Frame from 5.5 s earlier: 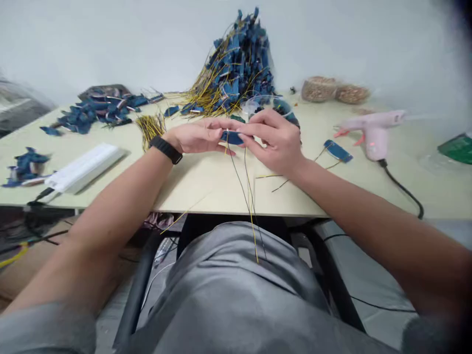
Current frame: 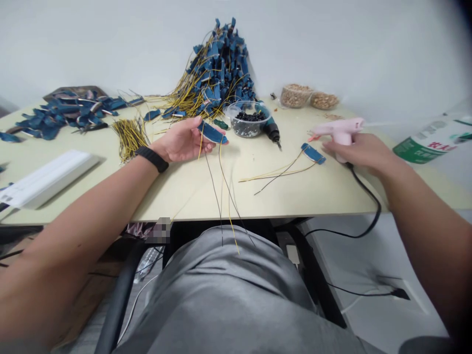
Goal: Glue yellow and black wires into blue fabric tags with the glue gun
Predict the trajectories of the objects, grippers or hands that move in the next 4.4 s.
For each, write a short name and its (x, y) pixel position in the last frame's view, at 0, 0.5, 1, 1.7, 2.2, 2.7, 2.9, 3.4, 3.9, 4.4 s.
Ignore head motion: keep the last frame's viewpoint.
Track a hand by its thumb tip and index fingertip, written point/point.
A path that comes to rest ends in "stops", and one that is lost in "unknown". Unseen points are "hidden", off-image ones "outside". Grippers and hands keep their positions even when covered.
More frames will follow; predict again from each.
blue fabric tag with yellow and black wires: (213, 133) (216, 134) (219, 134) (221, 136) (221, 136) (222, 138) (221, 137) (229, 138) stops
left hand: (208, 114)/(221, 136) (213, 118)/(222, 135) (218, 118)/(220, 130) (219, 120)/(224, 130) (221, 120)/(226, 134) unknown
right hand: (325, 147)/(337, 149) (261, 148)/(267, 157) (224, 154)/(223, 158) (225, 154)/(222, 156) (227, 154)/(226, 159) (230, 153)/(227, 160) (230, 152)/(229, 161) (232, 150)/(234, 158) (232, 151)/(238, 157) (232, 152)/(234, 159)

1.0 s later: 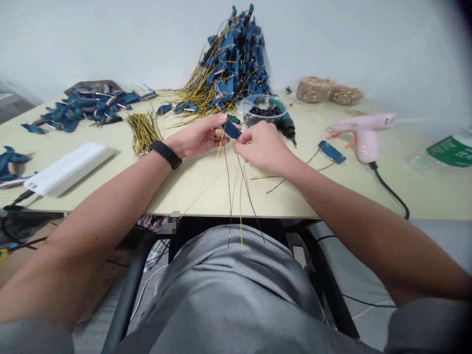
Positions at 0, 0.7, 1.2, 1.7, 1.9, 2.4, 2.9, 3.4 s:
blue fabric tag with yellow and black wires: (232, 130) (233, 132) (233, 132) (234, 133) (234, 133) (242, 134) stops
right hand: (235, 150)/(234, 154) (237, 150)/(234, 152) (238, 151)/(237, 156) (241, 150)/(238, 157) (242, 149)/(240, 158) (244, 147)/(246, 155) (243, 147)/(251, 154) (244, 149)/(246, 156)

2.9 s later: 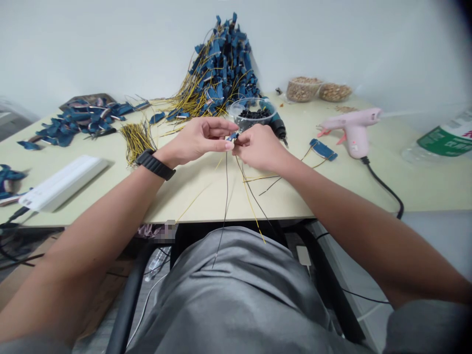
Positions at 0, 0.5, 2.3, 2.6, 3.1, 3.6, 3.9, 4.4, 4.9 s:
pink hot glue gun: (355, 126) (355, 126) (290, 70) (269, 101) (264, 110) stops
blue fabric tag with yellow and black wires: (232, 138) (233, 138) (209, 118) (212, 120) (215, 123) stops
left hand: (238, 149)/(237, 131) (239, 144)/(235, 133) (199, 100)/(214, 115) (206, 92)/(217, 116) (211, 99)/(219, 119) (208, 98)/(221, 119) (207, 96)/(219, 120) (213, 98)/(220, 120) (213, 100)/(221, 118)
right hand: (235, 151)/(242, 157) (236, 152)/(238, 159) (265, 108)/(261, 112) (249, 131)/(255, 125) (252, 131)/(251, 129) (252, 134)/(251, 130) (245, 135)/(250, 127) (246, 134)/(256, 132) (249, 135)/(256, 131)

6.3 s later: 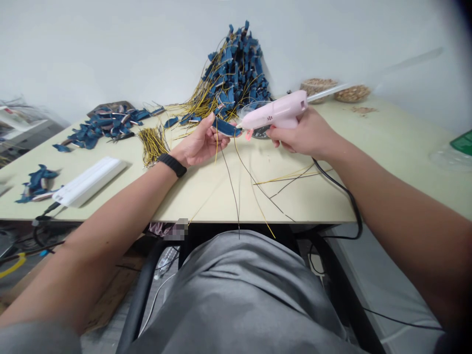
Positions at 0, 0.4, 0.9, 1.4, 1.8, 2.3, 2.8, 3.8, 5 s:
pink hot glue gun: (277, 113) (276, 114) (276, 114) (275, 114) (276, 114) (272, 115) (272, 117) (386, 107) (371, 124)
blue fabric tag with yellow and black wires: (226, 128) (226, 128) (226, 129) (227, 130) (228, 131) (231, 133) (234, 134) (232, 135) (223, 141)
left hand: (216, 110)/(232, 125) (222, 104)/(232, 126) (223, 104)/(232, 127) (225, 104)/(230, 128) (226, 107)/(232, 128) (232, 117)/(230, 131) (232, 122)/(229, 132) (231, 112)/(237, 133) (207, 123)/(230, 142)
right hand: (267, 137)/(268, 131) (267, 136)/(266, 132) (261, 139)/(269, 130) (256, 140)/(264, 130) (258, 139)/(268, 135) (254, 142)/(267, 133) (255, 145)/(264, 135) (359, 122)/(364, 123) (241, 129)/(245, 131)

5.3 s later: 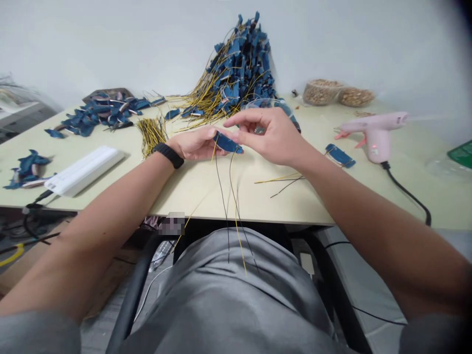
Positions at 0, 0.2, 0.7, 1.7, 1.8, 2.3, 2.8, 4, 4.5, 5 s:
blue fabric tag with yellow and black wires: (228, 144) (229, 145) (228, 147) (198, 107) (191, 110) (166, 121) (127, 108) (190, 112) (209, 113) (266, 103)
blue fabric tag with yellow and black wires: (340, 155) (340, 155) (334, 147) (323, 130) (307, 120) (248, 116) (205, 110) hidden hidden hidden
left hand: (218, 129)/(232, 137) (220, 131)/(232, 139) (218, 127)/(236, 146) (162, 81)/(218, 107) (159, 83)/(214, 106) (124, 101)/(193, 116) (61, 83)/(164, 104) (168, 87)/(208, 110) (199, 83)/(218, 113) (204, 79)/(222, 107)
right hand: (219, 135)/(222, 133) (218, 138)/(220, 138) (270, 115)/(265, 120) (329, 134)/(331, 136) (312, 126)/(317, 125) (249, 125)/(264, 114) (217, 116)/(218, 113) (185, 110)/(188, 112) (205, 110)/(210, 110) (258, 103)/(260, 104)

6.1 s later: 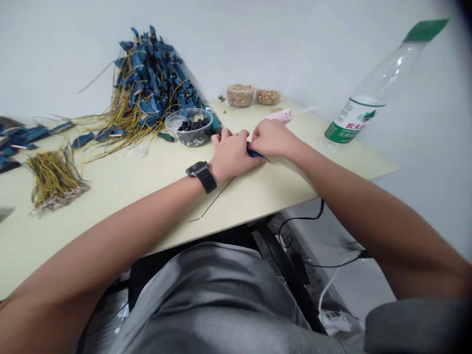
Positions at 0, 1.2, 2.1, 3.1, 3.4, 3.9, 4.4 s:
right hand: (254, 149)/(255, 150) (267, 161)/(261, 160) (272, 155)/(264, 157) (258, 151)/(254, 150) (260, 151)/(252, 153) (271, 156)/(269, 160) (273, 151)/(269, 153)

